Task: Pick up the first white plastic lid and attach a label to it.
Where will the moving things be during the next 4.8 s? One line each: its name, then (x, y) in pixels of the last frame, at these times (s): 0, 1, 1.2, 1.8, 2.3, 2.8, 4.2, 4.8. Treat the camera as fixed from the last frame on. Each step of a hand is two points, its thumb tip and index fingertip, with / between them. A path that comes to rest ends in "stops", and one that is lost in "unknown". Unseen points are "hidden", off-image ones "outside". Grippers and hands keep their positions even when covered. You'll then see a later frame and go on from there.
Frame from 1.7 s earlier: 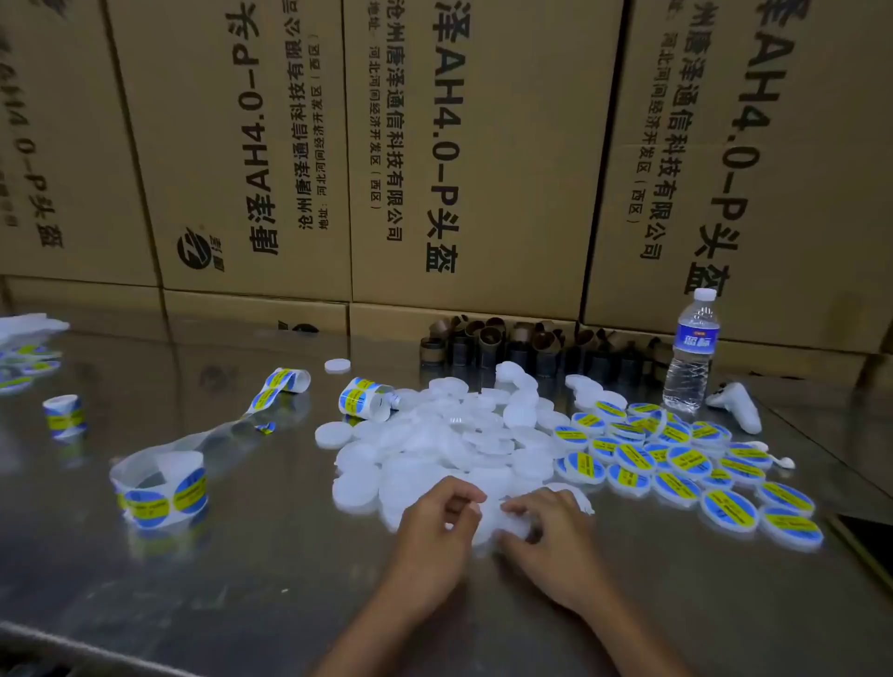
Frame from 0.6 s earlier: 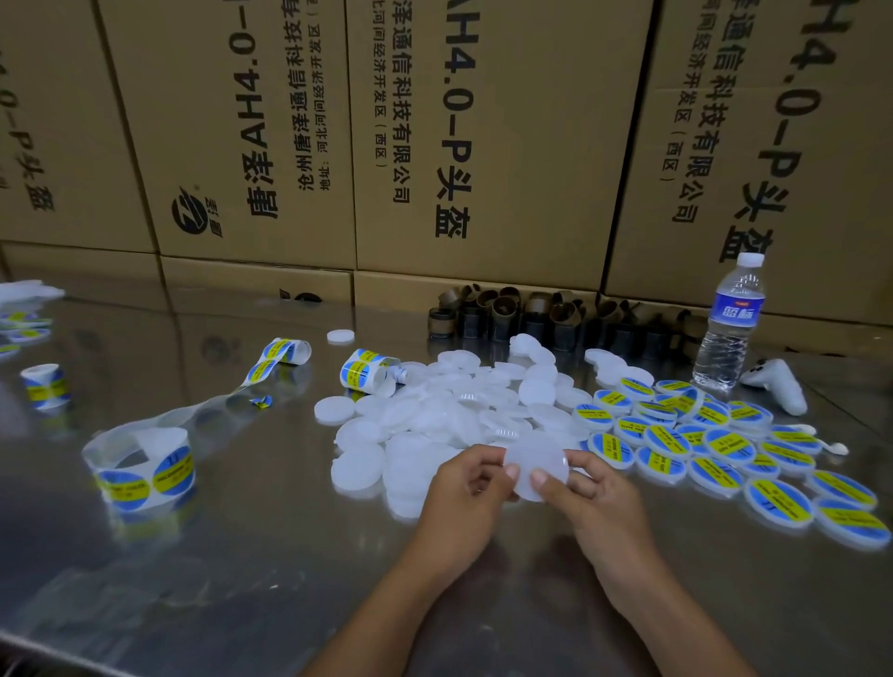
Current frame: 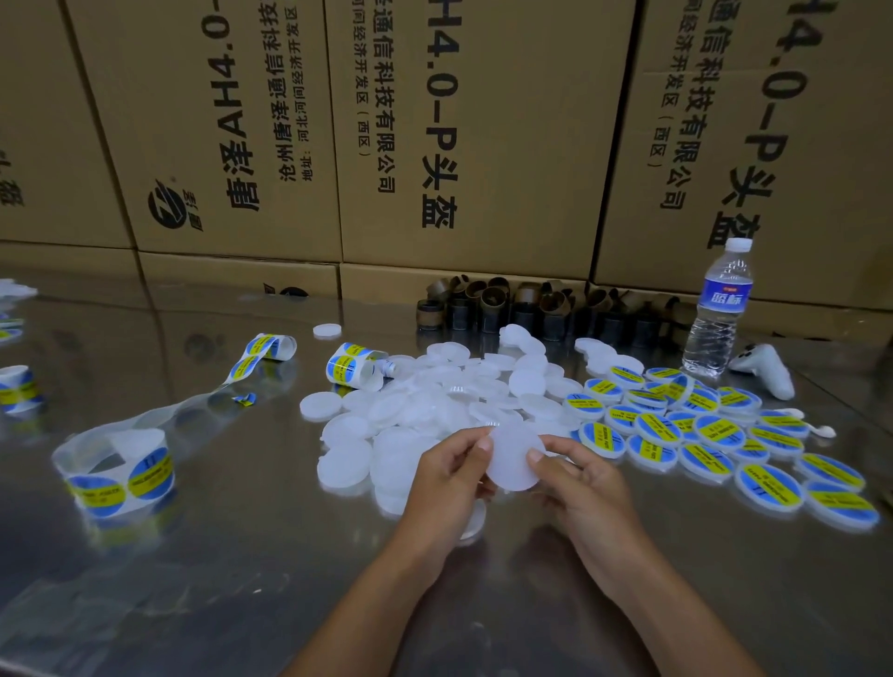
white round plastic lid: (513, 456) (515, 454) (512, 452) (509, 446) (515, 438) (514, 435) (544, 413) (540, 413)
strip of blue and yellow labels: (357, 367) (357, 367) (372, 362) (436, 368) (442, 384) (444, 380) (477, 394) (470, 388)
round blue and yellow label: hidden hidden hidden hidden hidden (465, 391) (516, 455) (501, 448)
left hand: (486, 438)/(508, 433) (346, 370)/(330, 383) (362, 371)/(358, 374) (403, 338)/(420, 361) (476, 413)/(473, 413) (436, 383)/(438, 400) (520, 433)/(511, 450) (497, 435)/(499, 396)
right hand: (522, 453)/(523, 442) (513, 467)/(512, 458) (511, 465)/(512, 456) (512, 452)/(505, 449) (519, 441)/(511, 445) (519, 435)/(509, 436) (547, 411)/(530, 418) (547, 414)/(529, 429)

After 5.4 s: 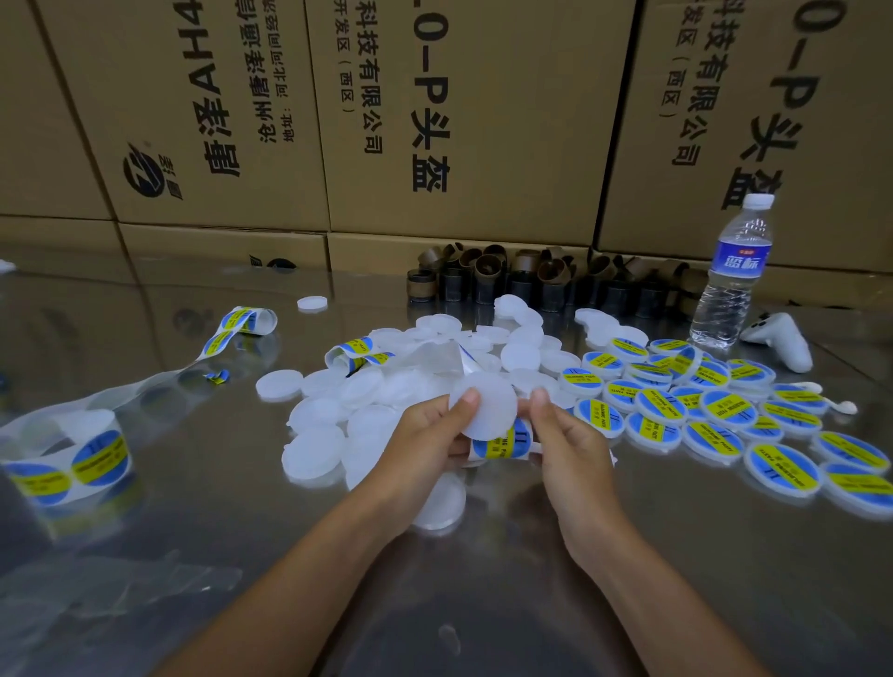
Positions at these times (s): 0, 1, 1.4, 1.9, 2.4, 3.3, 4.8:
white round plastic lid: (483, 405) (476, 389) (474, 387) (474, 386) (475, 392) (447, 376) (488, 424)
strip of blue and yellow labels: (433, 366) (422, 365) (422, 360) (419, 359) (420, 359) (404, 361) (425, 376)
round blue and yellow label: (500, 440) (499, 437) (497, 443) (497, 439) (497, 437) (476, 429) (517, 391)
left hand: (479, 392)/(508, 409) (451, 373)/(499, 392) (452, 372)/(491, 379) (454, 371)/(493, 378) (457, 379)/(490, 386) (430, 362)/(456, 365) (475, 390)/(494, 431)
right hand: (523, 392)/(495, 410) (496, 431)/(498, 403) (492, 433)/(497, 403) (496, 428)/(498, 403) (500, 426)/(504, 416) (485, 439)/(483, 444) (522, 394)/(524, 370)

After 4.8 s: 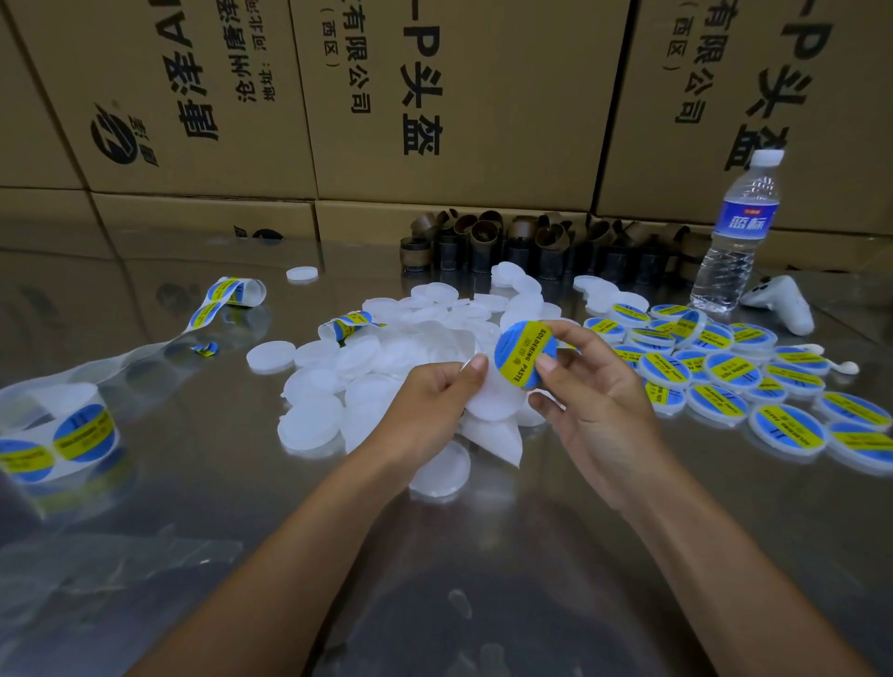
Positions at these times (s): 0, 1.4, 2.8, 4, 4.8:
white round plastic lid: (493, 389) (504, 400) (498, 393) (503, 376) (699, 394)
strip of blue and yellow labels: (426, 342) (431, 351) (432, 349) (428, 349) (444, 351)
round blue and yellow label: (525, 353) (506, 398) (498, 392) (503, 374) (699, 391)
left hand: (478, 355)/(498, 397) (485, 354)/(516, 396) (488, 354)/(515, 387) (514, 394)/(527, 386) (530, 415)/(538, 404)
right hand: (529, 357)/(532, 331) (511, 374)/(524, 343) (510, 369)/(507, 382) (506, 376)/(501, 378) (670, 371)/(687, 378)

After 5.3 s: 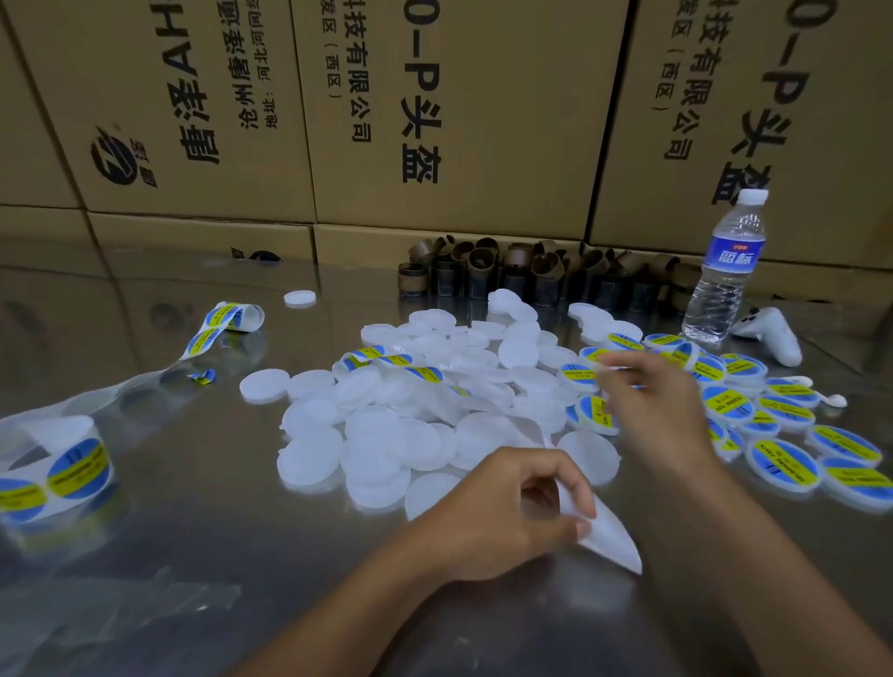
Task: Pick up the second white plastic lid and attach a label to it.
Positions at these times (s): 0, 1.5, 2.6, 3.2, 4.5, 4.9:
white round plastic lid: (587, 458) (587, 458) (587, 458) (587, 458) (584, 450) (588, 411)
strip of blue and yellow labels: (467, 405) (499, 369) (419, 369) (428, 377) (424, 380) (421, 381)
round blue and yellow label: hidden (657, 533) (502, 495) (504, 461) (501, 469) (493, 472)
left hand: (592, 514)/(595, 509) (391, 288)/(387, 278) (503, 390)/(526, 395) (481, 407)/(504, 420) (480, 394)/(503, 396) (479, 395)/(500, 395)
right hand: (596, 370)/(592, 362) (598, 418)/(571, 375) (493, 452)/(498, 429) (604, 417)/(585, 400) (581, 430)/(583, 419) (594, 393)/(598, 383)

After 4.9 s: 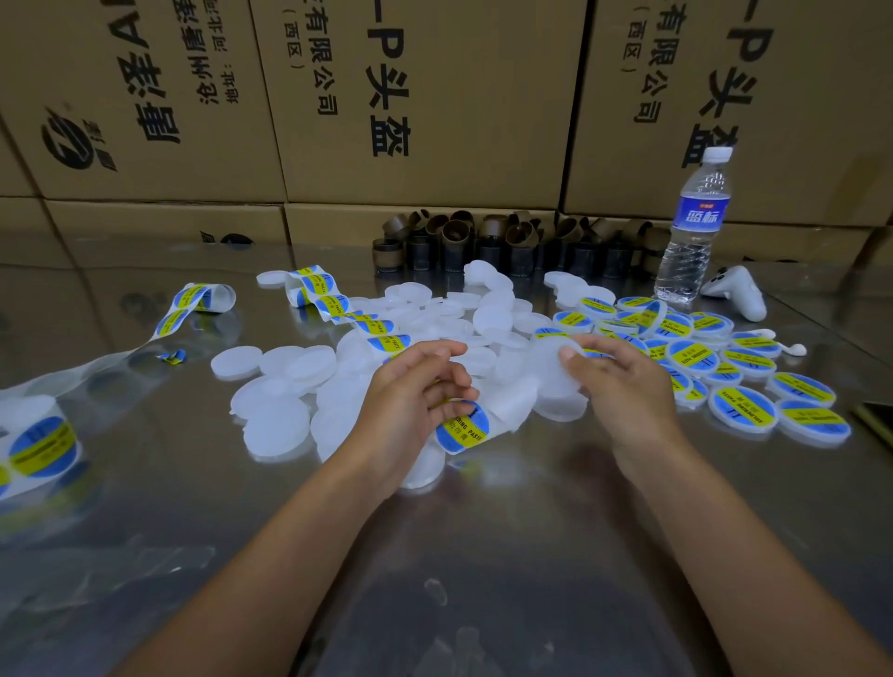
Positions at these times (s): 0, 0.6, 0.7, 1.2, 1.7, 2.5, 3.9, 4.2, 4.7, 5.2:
white round plastic lid: (555, 366) (495, 369) (491, 372) (435, 360) (435, 367) (438, 395) (438, 415) (436, 419) (438, 424) (431, 419)
strip of blue and yellow labels: (388, 342) (376, 354) (373, 355) (363, 347) (372, 333) (397, 326) (394, 336) stops
round blue and yellow label: (462, 427) (476, 423) (474, 424) (474, 419) (479, 419) (490, 385) (487, 410) stops
left hand: (446, 354)/(466, 352) (470, 342)/(498, 351) (468, 344)/(492, 347) (442, 338)/(455, 337) (448, 347)/(453, 339) (462, 360)/(469, 361) (461, 375)/(484, 379) (461, 378)/(485, 384) (461, 380)/(476, 391) (458, 376)/(471, 394)
right hand: (561, 348)/(565, 338) (506, 352)/(515, 349) (500, 356)/(509, 355) (508, 372)/(496, 355) (483, 395)/(497, 397) (505, 366)/(517, 358) (478, 387)/(466, 373) (478, 387)/(462, 375) (477, 392)/(462, 384) (476, 395)/(463, 389)

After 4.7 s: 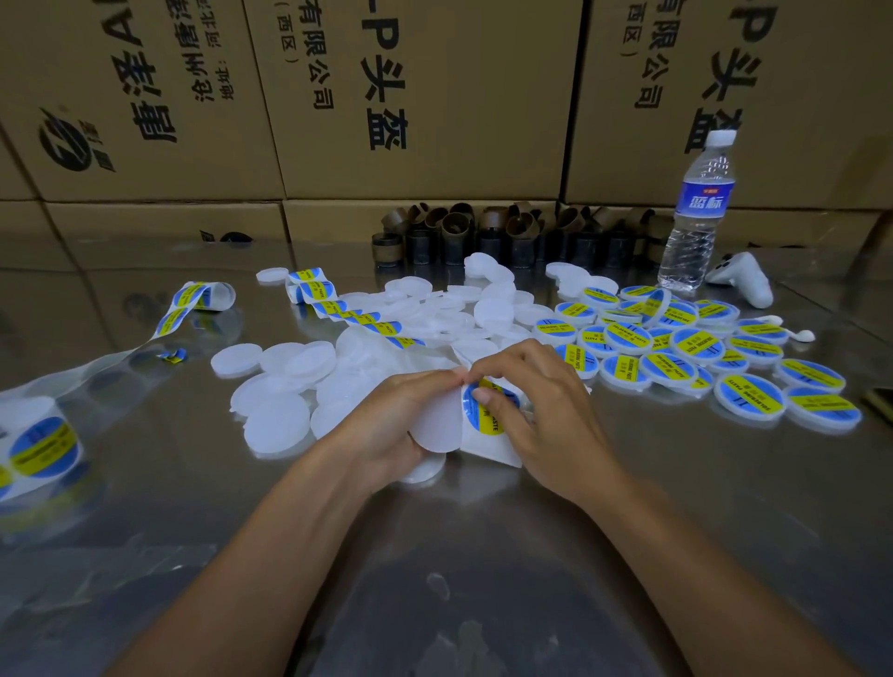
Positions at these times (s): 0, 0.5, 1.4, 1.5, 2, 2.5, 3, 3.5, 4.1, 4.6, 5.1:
white round plastic lid: (438, 417) (431, 413) (437, 416) (438, 417) (440, 421) (442, 425) (422, 407) (401, 388) (444, 375) (456, 378) (462, 380)
strip of blue and yellow labels: (395, 336) (393, 331) (410, 321) (410, 322) (411, 322) (412, 320) (395, 330) (399, 330) (381, 323) stops
round blue and yellow label: (490, 406) (487, 408) (497, 389) (497, 388) (495, 388) (493, 393) (515, 353) (558, 336) (470, 357) (462, 375) (466, 377)
left hand: (462, 372)/(477, 383) (458, 369)/(472, 387) (467, 371)/(481, 380) (467, 370)/(486, 380) (471, 366)/(489, 372) (466, 374)/(474, 385) (451, 355)/(451, 379) (412, 320)/(418, 356) (383, 306)/(457, 326) (397, 310)/(468, 332) (410, 313)/(474, 336)
right hand: (478, 384)/(462, 376) (476, 387)/(463, 382) (477, 374)/(499, 339) (475, 374)/(497, 339) (479, 373)/(486, 335) (478, 377)/(467, 368) (519, 366)/(503, 369) (559, 338)/(557, 332) (483, 363)/(480, 350) (458, 371)/(474, 363) (466, 373)/(481, 365)

